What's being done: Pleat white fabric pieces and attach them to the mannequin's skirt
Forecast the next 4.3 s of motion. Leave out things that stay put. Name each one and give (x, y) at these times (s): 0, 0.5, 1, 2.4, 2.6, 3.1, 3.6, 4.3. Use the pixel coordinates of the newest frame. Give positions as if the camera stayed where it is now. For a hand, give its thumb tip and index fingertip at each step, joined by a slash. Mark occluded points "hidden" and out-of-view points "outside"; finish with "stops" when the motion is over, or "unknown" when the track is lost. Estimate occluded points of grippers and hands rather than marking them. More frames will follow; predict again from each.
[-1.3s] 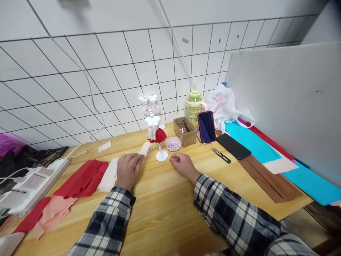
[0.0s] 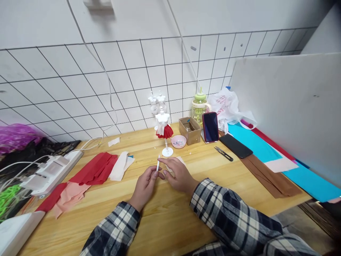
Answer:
thin roll of tape: (158, 166) (158, 167) (139, 167) stops
small white fabric piece: (180, 161) (180, 161) (168, 170) (165, 172) stops
left hand: (158, 172)/(161, 171) (161, 176)/(165, 173) (148, 168)/(143, 163) (163, 178)/(163, 181) (162, 178)/(162, 180) (163, 177)/(161, 179) (163, 178)/(159, 179) (161, 178)/(156, 171)
right hand: (164, 172)/(157, 161) (162, 175)/(160, 168) (170, 177)/(167, 172) (170, 178)/(167, 177) (170, 178)/(171, 179) (169, 177)/(172, 178) (170, 177)/(172, 178) (176, 181)/(176, 179)

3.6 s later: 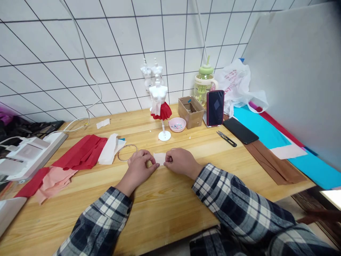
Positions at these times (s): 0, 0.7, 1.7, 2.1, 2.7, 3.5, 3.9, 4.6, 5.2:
left hand: (158, 163)/(154, 164) (157, 163)/(151, 156) (166, 179)/(168, 166) (166, 178)/(168, 164) (169, 179)/(168, 163) (171, 181)/(171, 164) (171, 181)/(171, 164) (163, 176)/(161, 160) (156, 164)/(156, 154)
right hand: (166, 163)/(168, 164) (173, 167)/(173, 165) (172, 160)/(175, 162) (175, 164)/(175, 161) (174, 161)/(175, 162) (173, 161)/(175, 151) (177, 156)/(170, 151) (176, 160)/(171, 161) (176, 156)/(171, 154)

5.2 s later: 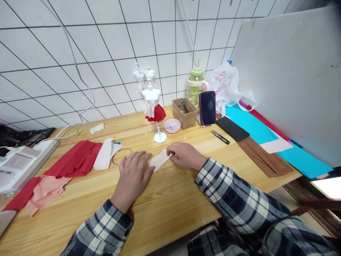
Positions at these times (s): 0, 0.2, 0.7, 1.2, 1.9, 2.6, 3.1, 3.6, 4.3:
black thread snips: (221, 137) (221, 137) (221, 137) (221, 137) (221, 137) (221, 137) (215, 141) (210, 144) (159, 152)
left hand: (152, 166)/(152, 156) (158, 169)/(155, 162) (154, 168)/(156, 170) (155, 161)/(158, 162) (153, 164)/(158, 165) (163, 169)/(163, 159) (163, 169)/(164, 160) (164, 168)/(165, 159) (180, 198)/(187, 193)
right hand: (172, 157)/(167, 155) (169, 162)/(163, 156) (168, 162)/(164, 159) (165, 157)/(165, 158) (172, 154)/(175, 155) (204, 134)/(206, 131) (212, 138)/(210, 137) (213, 146)/(211, 144) (159, 151)/(157, 147)

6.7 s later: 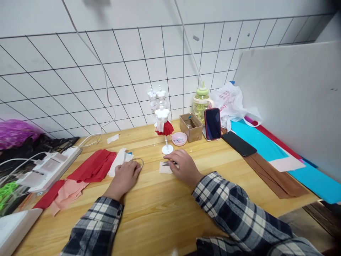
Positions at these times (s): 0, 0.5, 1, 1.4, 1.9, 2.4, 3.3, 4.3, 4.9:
thin roll of tape: (135, 165) (155, 162) (159, 161) (155, 163) (157, 164) (155, 166) (156, 164) hidden (134, 162)
left hand: (140, 167)/(138, 171) (153, 169)/(153, 168) (159, 165)/(159, 163) (159, 168)/(160, 165) (161, 171)/(163, 168) (162, 172)/(165, 168) (158, 169)/(159, 174) (150, 162)/(144, 157) (164, 176)/(166, 176)
right hand: (170, 161)/(164, 159) (164, 179)/(160, 179) (242, 241)/(247, 247) (164, 158)/(160, 152) (162, 166)/(162, 161) (162, 167)/(163, 166) (165, 165)/(165, 167) (174, 159)/(173, 152) (181, 163)/(177, 151)

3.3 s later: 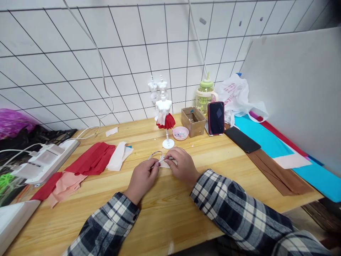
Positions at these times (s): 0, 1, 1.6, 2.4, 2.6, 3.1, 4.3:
thin roll of tape: (157, 159) hidden (133, 156) stops
left hand: (158, 164)/(159, 168) (150, 156)/(143, 151) (165, 171)/(167, 171) (164, 177)/(168, 174) (164, 177)/(166, 175) (163, 176)/(168, 170) (165, 176)/(170, 171)
right hand: (166, 159)/(165, 161) (175, 153)/(174, 146) (182, 158)/(178, 146) (171, 163)/(173, 165) (170, 165)/(172, 168) (172, 165)/(172, 168) (173, 166)/(173, 168)

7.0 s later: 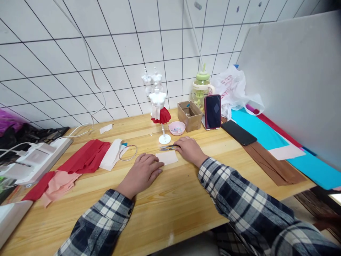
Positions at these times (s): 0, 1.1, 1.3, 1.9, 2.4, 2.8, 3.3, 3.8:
thin roll of tape: (128, 153) (130, 151) (144, 147) (154, 155) (156, 156) (156, 157) (151, 159) (148, 159)
black thread snips: (170, 148) (168, 152) stops
left hand: (161, 170)/(165, 166) (130, 156)/(128, 158) (144, 156)/(145, 159) (160, 167)/(162, 172) (158, 168)/(163, 166) (163, 171)/(165, 170) (159, 168)/(160, 168) (152, 163)/(150, 171)
right hand: (175, 148)/(173, 146) (178, 145)/(173, 142) (172, 149)/(168, 144) (160, 164)/(159, 154) (160, 164)/(161, 157) (162, 162)/(160, 157) (165, 159)/(163, 145) (163, 161)/(163, 161)

